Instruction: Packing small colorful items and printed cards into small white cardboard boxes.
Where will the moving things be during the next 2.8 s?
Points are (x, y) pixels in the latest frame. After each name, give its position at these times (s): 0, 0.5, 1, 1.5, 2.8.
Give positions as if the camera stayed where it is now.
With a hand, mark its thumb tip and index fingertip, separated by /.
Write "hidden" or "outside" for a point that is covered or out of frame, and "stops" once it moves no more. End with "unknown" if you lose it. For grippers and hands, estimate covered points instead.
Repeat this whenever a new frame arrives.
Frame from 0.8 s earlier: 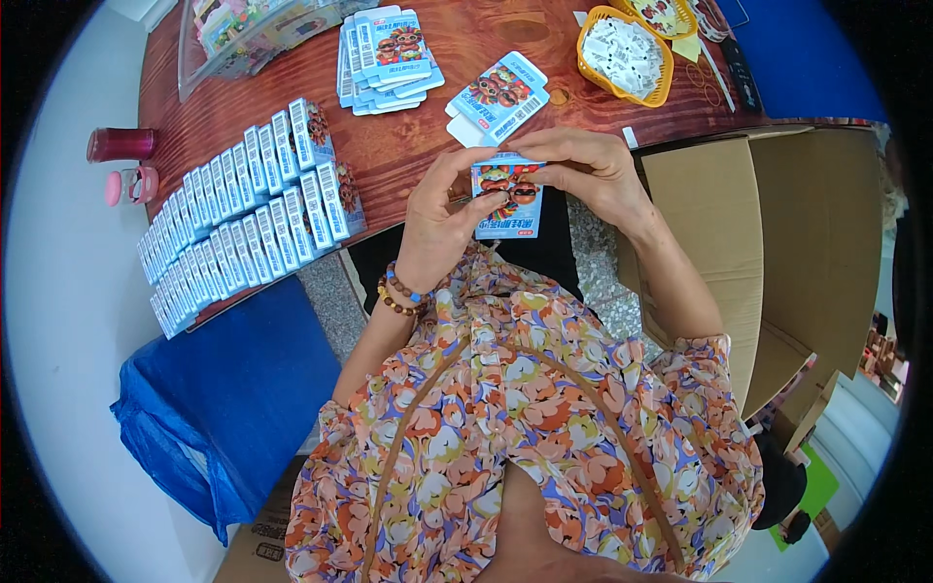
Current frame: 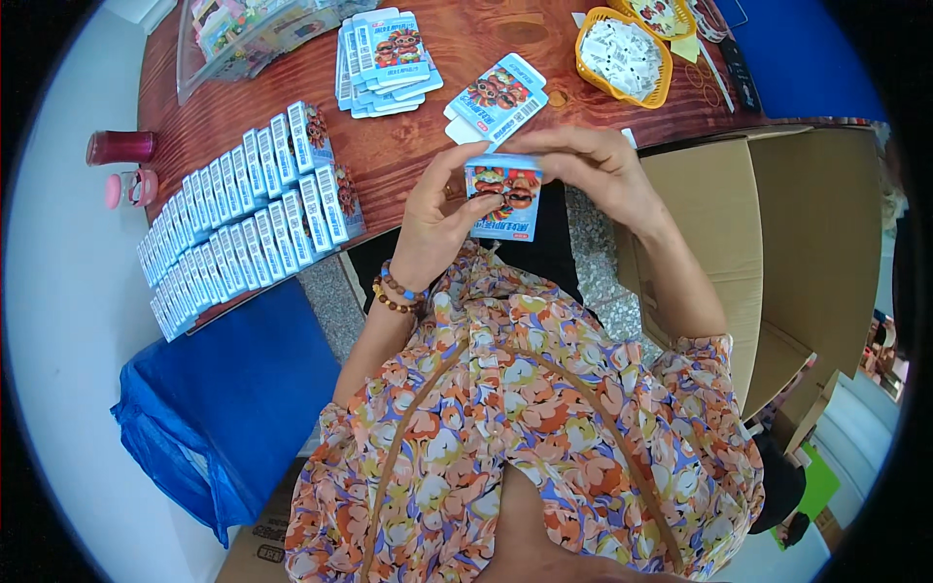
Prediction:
small blue and white cartoon-printed box: (503, 198) (496, 197) (488, 197) (485, 202) (490, 215)
left hand: (496, 200)/(486, 145) (484, 192)/(479, 135) (480, 189)/(481, 138) (475, 193)/(481, 146) (478, 198)/(473, 175)
right hand: (543, 164)/(518, 144) (541, 180)/(515, 164) (524, 176)/(504, 160) (531, 192)/(500, 170) (509, 179)/(493, 167)

